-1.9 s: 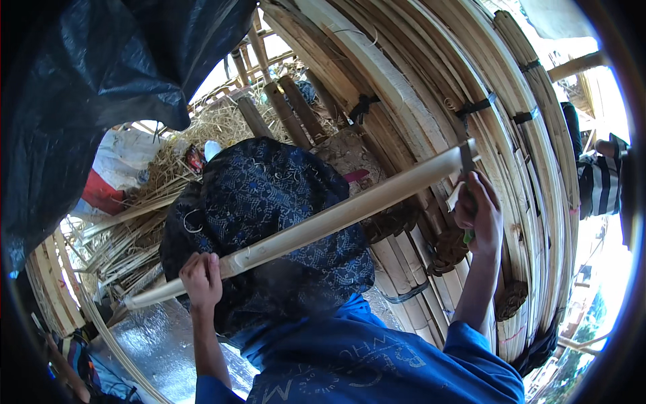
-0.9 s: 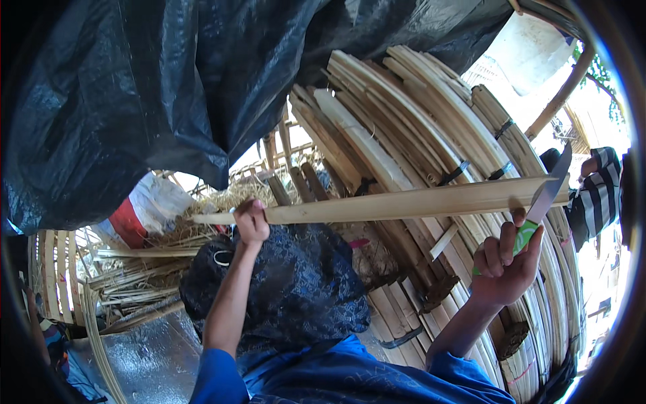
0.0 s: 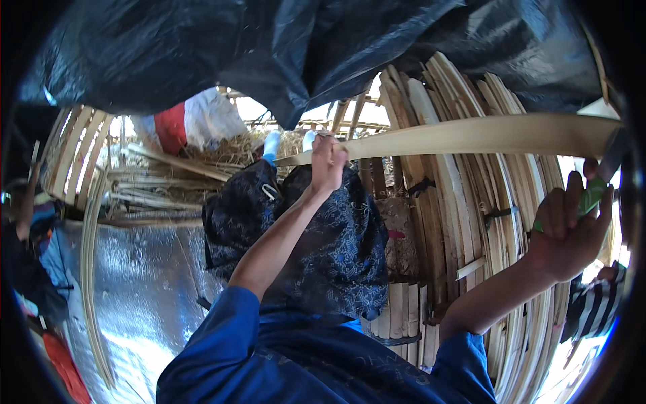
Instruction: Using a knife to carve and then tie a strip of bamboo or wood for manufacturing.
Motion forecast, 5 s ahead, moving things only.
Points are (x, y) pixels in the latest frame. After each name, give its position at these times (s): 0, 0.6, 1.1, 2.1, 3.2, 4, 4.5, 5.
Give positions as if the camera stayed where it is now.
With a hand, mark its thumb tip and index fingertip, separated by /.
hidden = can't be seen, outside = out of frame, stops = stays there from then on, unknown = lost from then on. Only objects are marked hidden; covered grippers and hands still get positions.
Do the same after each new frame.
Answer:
long pale bamboo strip: (404, 141) (407, 138) (337, 96) (300, 71) stops
green-handled knife: (601, 177) (576, 137) (401, 67) (327, 17) (316, 33) (326, 34) (320, 31) (317, 30)
left hand: (340, 148)/(336, 147) (343, 163)/(332, 158) (305, 161)/(301, 154) (267, 14)/(264, 8) (270, 37)/(265, 38) (279, 35)/(276, 40) (275, 29)/(269, 29) (274, 30)/(267, 30)
right hand: (604, 187)/(587, 159) (579, 146)/(552, 121) (427, 69)/(393, 104) (336, 17)/(356, 29) (319, 35)/(334, 39) (333, 34)/(349, 45) (332, 34)/(343, 37) (324, 31)/(339, 35)

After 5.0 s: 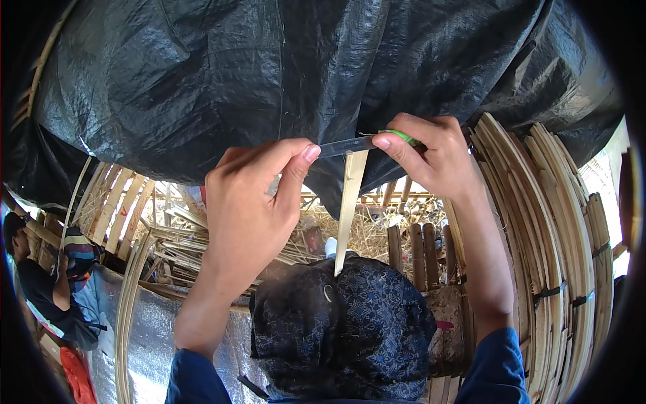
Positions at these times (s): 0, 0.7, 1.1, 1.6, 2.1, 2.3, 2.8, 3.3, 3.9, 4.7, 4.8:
green-handled knife: (364, 143) (362, 148) (364, 148) (365, 150) (367, 158) (364, 154) (361, 152) (353, 206) (350, 267) (357, 146) (353, 145)
left hand: (311, 153)/(302, 147) (309, 145)/(304, 144) (314, 142)/(308, 147) (314, 143)/(309, 147) (312, 159)/(308, 152) (308, 153)/(304, 149) (311, 137)/(305, 146) (311, 209)/(310, 208) (320, 275)/(321, 272) (302, 149)/(302, 140) (301, 152)/(300, 142)
right hand: (373, 144)/(390, 142) (372, 150)/(399, 153) (373, 150)/(402, 158) (375, 155)/(401, 163) (378, 165)/(402, 162) (372, 159)/(397, 160) (370, 154)/(393, 168) (365, 207)/(379, 204) (361, 274)/(373, 269) (376, 153)/(394, 142) (372, 152)/(390, 141)

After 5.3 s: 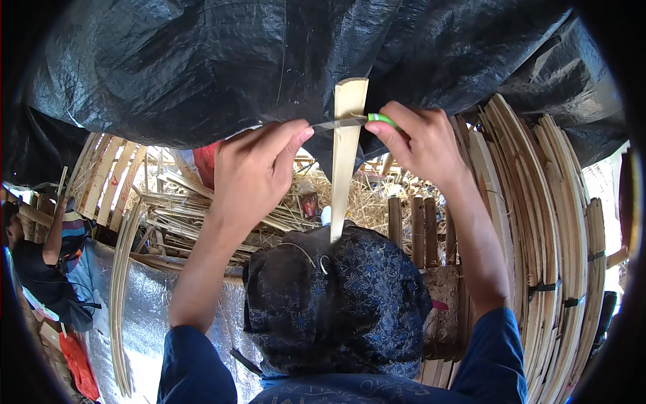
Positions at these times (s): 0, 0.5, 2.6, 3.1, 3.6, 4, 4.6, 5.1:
green-handled knife: (355, 121) (351, 150) (374, 106) (354, 104) (351, 189) (369, 96) (349, 141) (359, 144)
left hand: (305, 129)/(306, 121) (305, 163)/(307, 159) (310, 117)/(310, 108) (301, 121)/(301, 118) (310, 200)/(313, 196) (311, 102)/(310, 96) (310, 159)/(312, 155) (311, 158)/(314, 152)
right hand: (368, 124)/(383, 120) (358, 158)/(379, 159) (385, 114)/(407, 111) (366, 113)/(386, 108) (360, 195)/(374, 188) (384, 104)/(408, 102) (362, 147)/(381, 140) (370, 156)/(389, 149)

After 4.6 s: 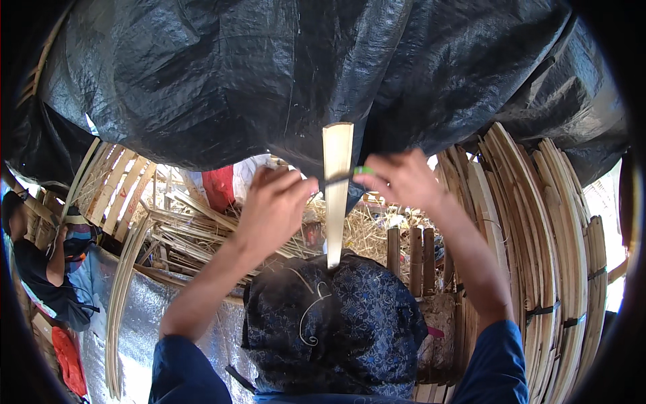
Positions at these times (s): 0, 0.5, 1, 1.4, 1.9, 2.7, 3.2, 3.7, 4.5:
green-handled knife: (348, 176) (357, 179) (348, 167) (351, 183) (344, 185) (374, 123) (351, 129) (346, 158) (352, 161)
left hand: (312, 191)/(314, 187) (312, 190)/(316, 185) (309, 181)/(311, 176) (309, 192)/(311, 188) (307, 202)/(314, 195) (326, 139)/(326, 135) (313, 148)/(311, 146) (311, 174)/(312, 171) (318, 172)/(313, 171)
right hand: (361, 181)/(379, 174) (367, 190)/(386, 184) (356, 174)/(377, 170) (359, 188)/(380, 184) (351, 192)/(370, 191) (379, 132)/(396, 130) (358, 137)/(375, 134) (354, 162)/(368, 161) (366, 167)/(383, 164)

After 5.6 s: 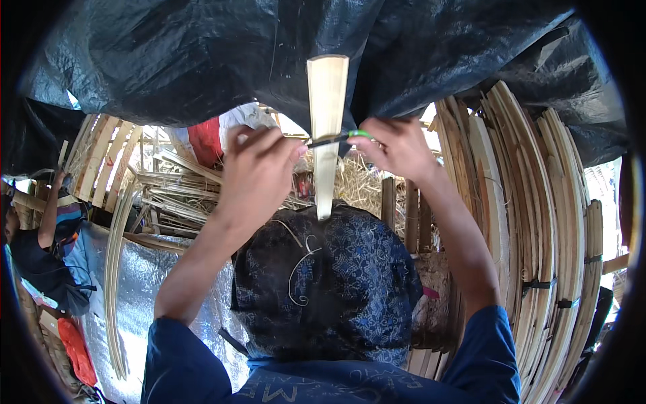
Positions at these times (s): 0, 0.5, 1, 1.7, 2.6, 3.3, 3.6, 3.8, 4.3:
green-handled knife: (340, 137) (336, 149) (339, 156) (342, 169) (336, 161) (333, 210) (343, 163) (341, 93) (329, 136)
left hand: (300, 153)/(297, 153) (299, 154)/(300, 153) (308, 167)/(308, 165) (306, 190)/(302, 190) (305, 175)/(305, 178) (306, 214)/(307, 215) (298, 172)/(295, 169) (283, 106)/(277, 105) (295, 143)/(289, 142)
right hand: (347, 145)/(364, 140) (348, 147)/(360, 141) (350, 157)/(361, 155) (350, 182)/(363, 177) (347, 167)/(357, 160) (340, 208)/(348, 205) (356, 165)/(371, 164) (353, 103)/(380, 104) (340, 137)/(358, 138)

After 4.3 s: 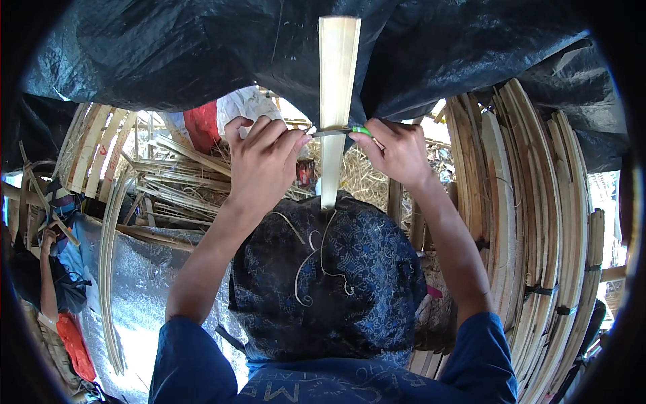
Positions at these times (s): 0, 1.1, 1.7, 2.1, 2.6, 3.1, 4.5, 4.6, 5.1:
green-handled knife: (342, 130) (361, 38) (346, 78) (340, 114) (334, 157) (337, 185) (354, 27) (349, 24) (368, 35)
left hand: (305, 137)/(298, 135) (292, 45)/(287, 43) (299, 83)/(293, 80) (301, 118)/(298, 115) (301, 161)/(298, 160) (303, 186)/(303, 185) (295, 39)/(293, 34) (294, 36)/(290, 32) (302, 37)/(298, 34)
right hand: (354, 132)/(373, 133) (381, 47)/(408, 49) (362, 84)/(390, 88) (352, 117)/(375, 120) (344, 161)/(360, 160) (347, 185)/(362, 180) (374, 33)/(395, 35) (368, 30)/(387, 30) (378, 43)/(395, 44)

